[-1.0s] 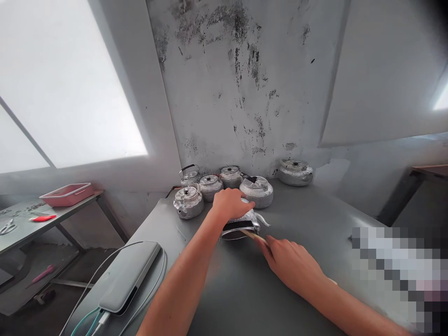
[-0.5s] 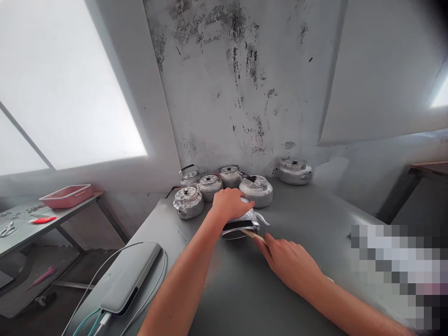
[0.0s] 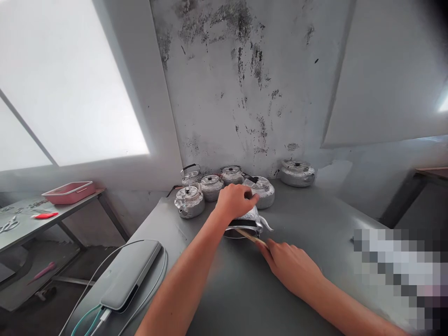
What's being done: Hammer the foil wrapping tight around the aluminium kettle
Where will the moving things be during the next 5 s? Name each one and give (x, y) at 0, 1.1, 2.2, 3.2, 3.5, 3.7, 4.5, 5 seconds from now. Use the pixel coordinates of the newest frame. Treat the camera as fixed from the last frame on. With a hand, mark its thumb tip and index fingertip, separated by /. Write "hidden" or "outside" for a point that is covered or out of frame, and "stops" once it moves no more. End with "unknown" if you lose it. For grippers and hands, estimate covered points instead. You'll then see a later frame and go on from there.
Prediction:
long wooden stick: (261, 243) (263, 246) (262, 256) (262, 254) (262, 254) (264, 252) (260, 254) (264, 252)
left hand: (259, 195)/(250, 201) (271, 240)/(262, 206) (271, 216)/(256, 204) (270, 217)/(256, 207) (269, 216)/(257, 205) stops
right hand: (260, 243)/(271, 259) (266, 246)/(274, 264) (260, 252)/(264, 275) (262, 251)/(270, 276) (261, 251)/(269, 274) (261, 249)/(272, 273) (259, 251)/(268, 276) (261, 250)/(267, 273)

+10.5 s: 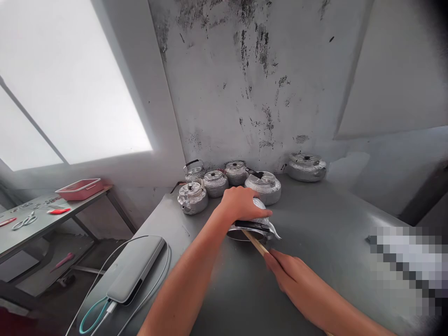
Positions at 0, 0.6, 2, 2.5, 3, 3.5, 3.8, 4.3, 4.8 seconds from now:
right hand: (263, 254)/(279, 277) (264, 252)/(280, 277) (268, 252)/(270, 274) (267, 247)/(270, 270) (264, 252)/(279, 277) stops

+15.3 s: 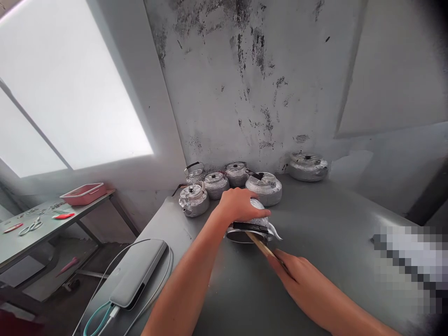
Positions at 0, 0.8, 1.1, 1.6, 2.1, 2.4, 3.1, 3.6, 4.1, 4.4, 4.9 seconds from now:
long wooden stick: (269, 255) (268, 256) (267, 256) (268, 255) (266, 255) (265, 254) (266, 257) (268, 254) (268, 259) (271, 256) (266, 269)
right hand: (268, 254)/(280, 279) (267, 256)/(275, 278) (267, 256)/(274, 278) (266, 254)/(276, 278) (266, 256)/(276, 279) (267, 254)/(277, 277) (266, 256)/(277, 279) (266, 254)/(280, 277) (266, 259)/(281, 283) (268, 259)/(280, 282) (265, 274)/(267, 291)

